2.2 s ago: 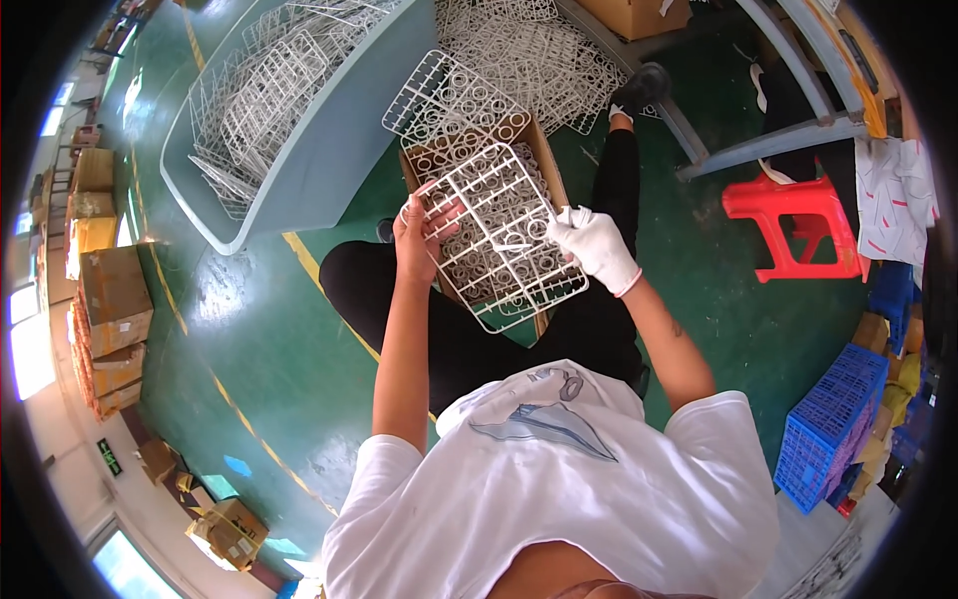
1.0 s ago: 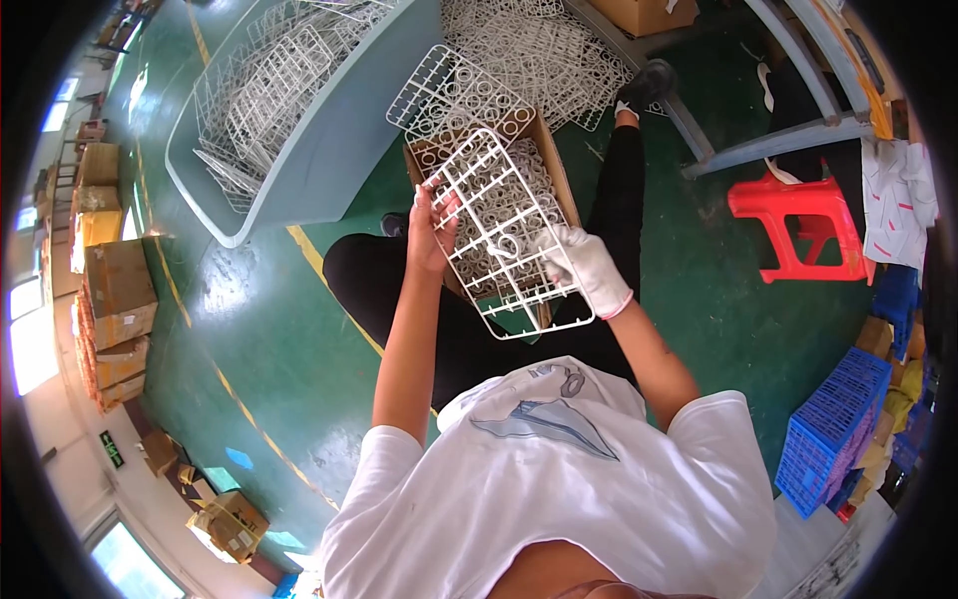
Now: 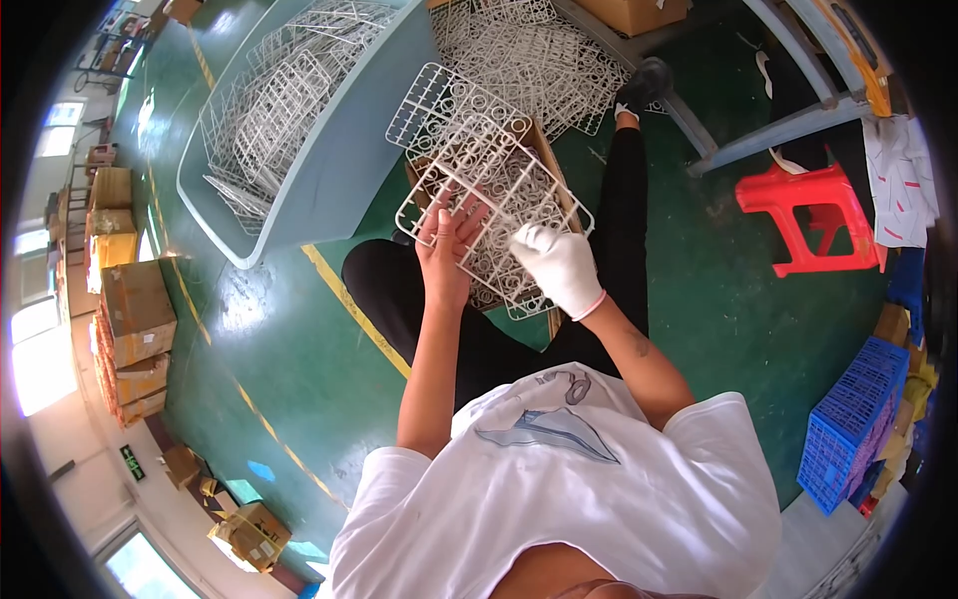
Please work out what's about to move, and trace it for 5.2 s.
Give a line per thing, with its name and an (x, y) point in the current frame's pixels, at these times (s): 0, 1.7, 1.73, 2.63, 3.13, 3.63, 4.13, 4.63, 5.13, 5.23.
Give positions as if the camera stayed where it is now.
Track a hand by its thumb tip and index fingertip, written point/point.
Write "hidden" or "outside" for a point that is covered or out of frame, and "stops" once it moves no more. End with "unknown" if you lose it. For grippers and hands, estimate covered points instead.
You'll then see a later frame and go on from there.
white plastic frame with rings: hidden (525, 279) (525, 282) (517, 217) (515, 208) (479, 181) (478, 180) (491, 152) (464, 149) (477, 142)
left hand: (444, 211)/(452, 186) (545, 276)/(559, 250) (542, 276)/(554, 252) (491, 235)/(487, 210) (487, 232)/(495, 220) (459, 203)/(467, 195) (456, 195)/(466, 193) (478, 197)/(484, 192) (457, 184)/(463, 181) (462, 185)/(466, 180)
right hand: (513, 249)/(519, 246) (545, 249)/(515, 269) (543, 248)/(512, 268) (561, 230)/(545, 221) (568, 148)/(570, 128) (529, 238)/(532, 234) (532, 236)/(549, 250) (538, 219)/(532, 231) (516, 225)/(514, 228) (505, 242)/(506, 235)

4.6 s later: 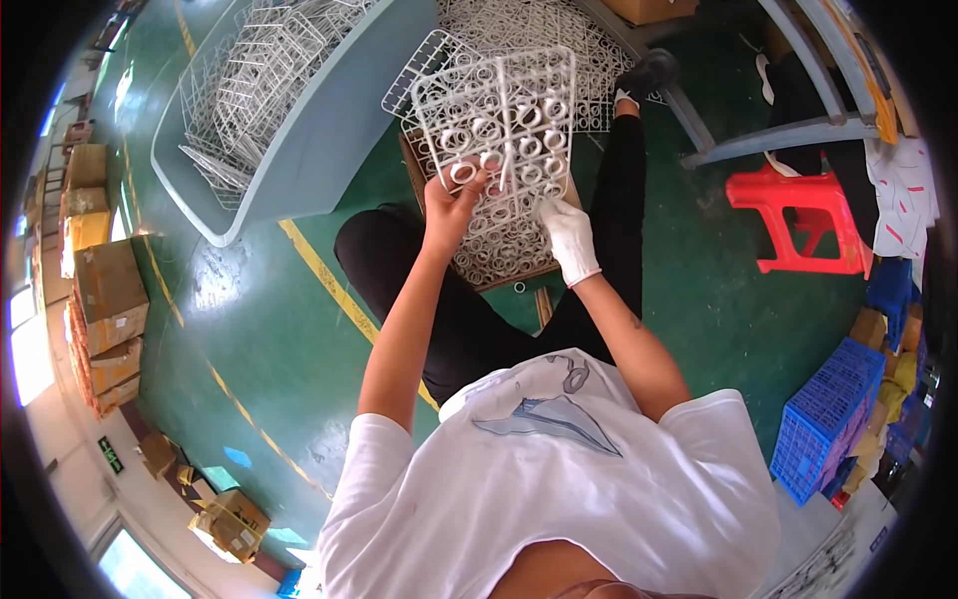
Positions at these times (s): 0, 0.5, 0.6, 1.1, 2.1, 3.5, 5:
white plastic frame with rings: (497, 127) (470, 122) (482, 116) (484, 135) (474, 124) (482, 146) (480, 143)
left hand: (482, 174)/(488, 169) (460, 159)/(465, 156) (464, 160)/(468, 156) (456, 166)/(462, 154) (441, 155)/(447, 144) (440, 159)/(455, 166) (454, 164)/(466, 170)
right hand: (540, 201)/(533, 213) (522, 206)/(519, 209) (508, 223)/(508, 216) (502, 221)/(501, 238) (521, 182)/(526, 202) (566, 196)/(581, 221) (515, 193)/(517, 194)

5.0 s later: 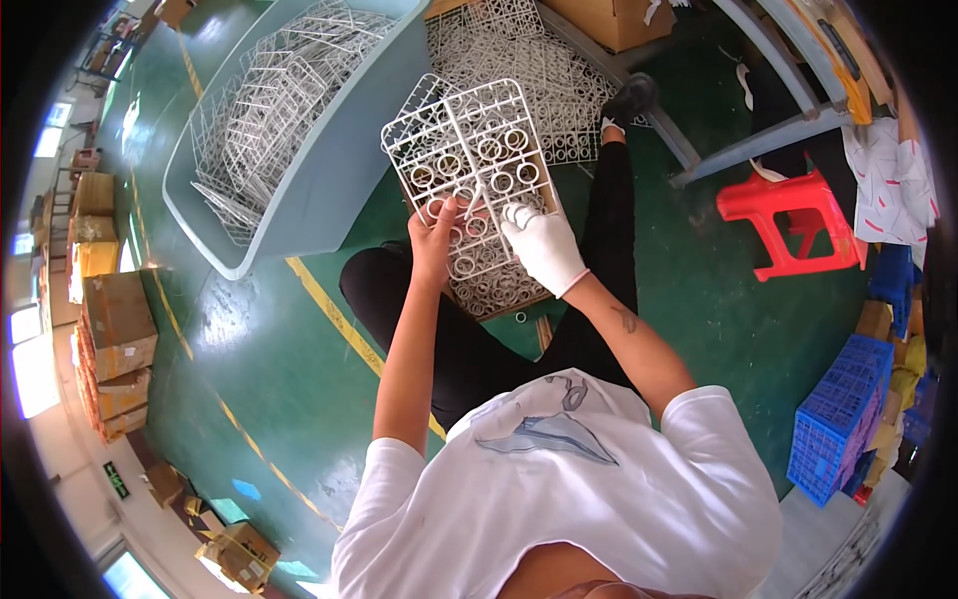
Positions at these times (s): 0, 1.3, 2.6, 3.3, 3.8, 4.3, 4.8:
white plastic frame with rings: (472, 180) (474, 187) (486, 205) (461, 180) (492, 188) (495, 202) (480, 190)
left hand: (450, 200)/(461, 205) (456, 203)/(466, 210) (461, 218)/(467, 224) (475, 215)/(467, 201) (482, 225)/(487, 223) (485, 229)/(490, 229) (475, 221)/(481, 223)
right hand: (506, 224)/(509, 225) (499, 202)/(499, 203) (546, 226)/(551, 227) (523, 201)/(485, 224) (533, 185)/(520, 195) (529, 200)/(519, 208) (500, 245)/(508, 222)

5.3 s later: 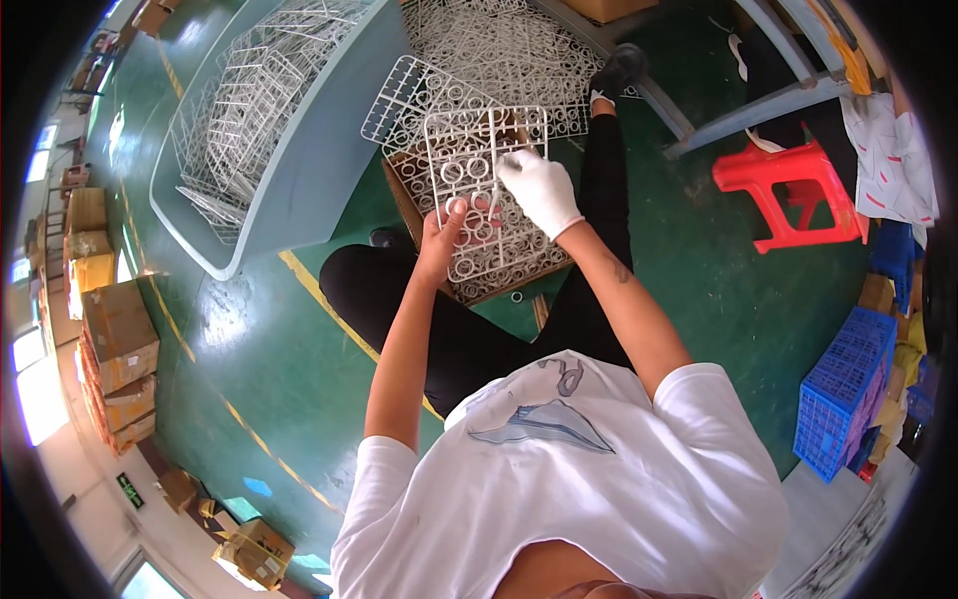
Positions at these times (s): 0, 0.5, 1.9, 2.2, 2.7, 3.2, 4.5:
white plastic frame with rings: (489, 187) (509, 208) (472, 195) (464, 191) (459, 187) (465, 192) (436, 188)
left hand: (461, 201)/(482, 206) (461, 205)/(488, 221) (408, 176)/(435, 169) (402, 179)/(425, 169) (392, 178)/(416, 165) (389, 181)/(413, 166) (363, 197)/(386, 178)
right hand: (502, 166)/(509, 168) (533, 209)/(551, 216) (510, 233)/(505, 253) (463, 251)/(472, 251) (481, 242)/(484, 252) (496, 247)/(500, 272) (522, 221)/(531, 207)

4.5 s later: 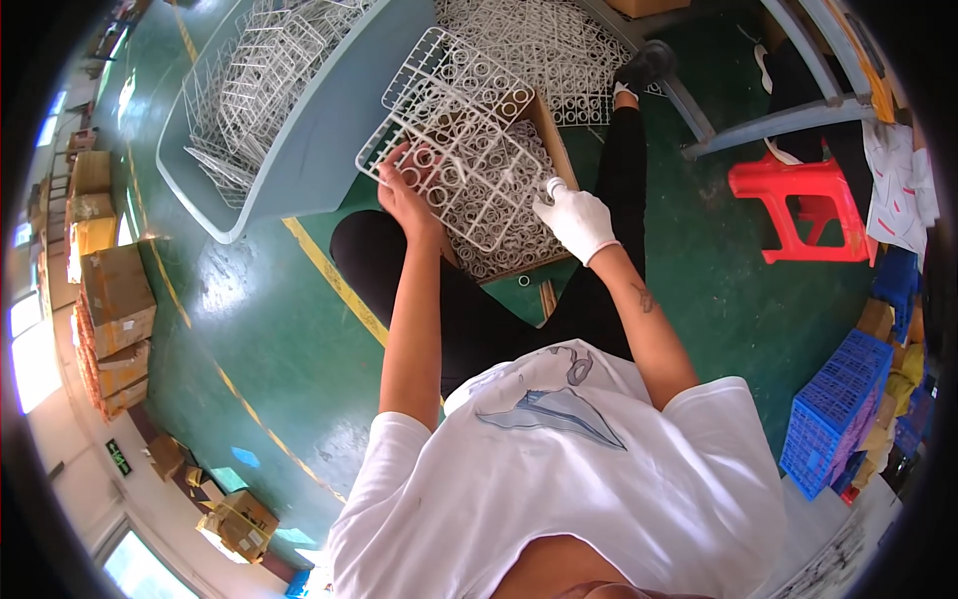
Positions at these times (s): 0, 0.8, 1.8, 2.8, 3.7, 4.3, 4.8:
white plastic frame with rings: (457, 162) (497, 195) (514, 200) (499, 199) (505, 200) (505, 197) (514, 200)
left hand: (380, 165)/(405, 148) (477, 205)/(484, 197) (494, 202)/(493, 205) (478, 215)/(474, 209) (478, 208)/(473, 182) (464, 192)/(485, 174) (465, 196)/(484, 182)
right hand: (541, 203)/(550, 191) (557, 176)/(546, 189) (579, 192)/(568, 206) (555, 204)/(552, 208) (564, 196)/(571, 196) (499, 196)/(504, 193) (507, 181)/(506, 198)

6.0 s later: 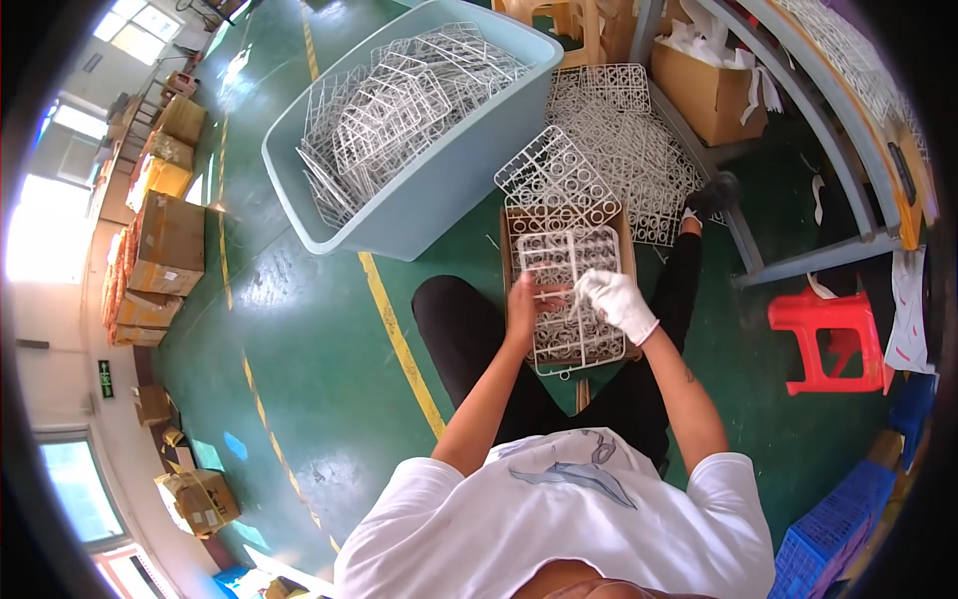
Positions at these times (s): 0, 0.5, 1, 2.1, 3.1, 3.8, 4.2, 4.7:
white plastic frame with rings: (572, 298) (505, 272) (516, 282) (475, 224) (484, 206) (476, 230) (475, 230) (480, 220)
white plastic frame with rings: (557, 181) (557, 181) (548, 182) (548, 249) (556, 263) (560, 255) (558, 252) (556, 263)
left hand: (526, 270)/(547, 265) (487, 253)/(502, 256) (511, 281)/(517, 273) (499, 222)/(514, 225) (511, 219)/(529, 226) (490, 218)/(503, 225) stops
right hand: (578, 284)/(575, 294) (604, 274)/(608, 275) (583, 193)/(600, 173) (586, 316)/(590, 309) (602, 313)/(588, 323) (594, 305)/(596, 306) (602, 294)/(606, 299) (604, 303)/(599, 323)

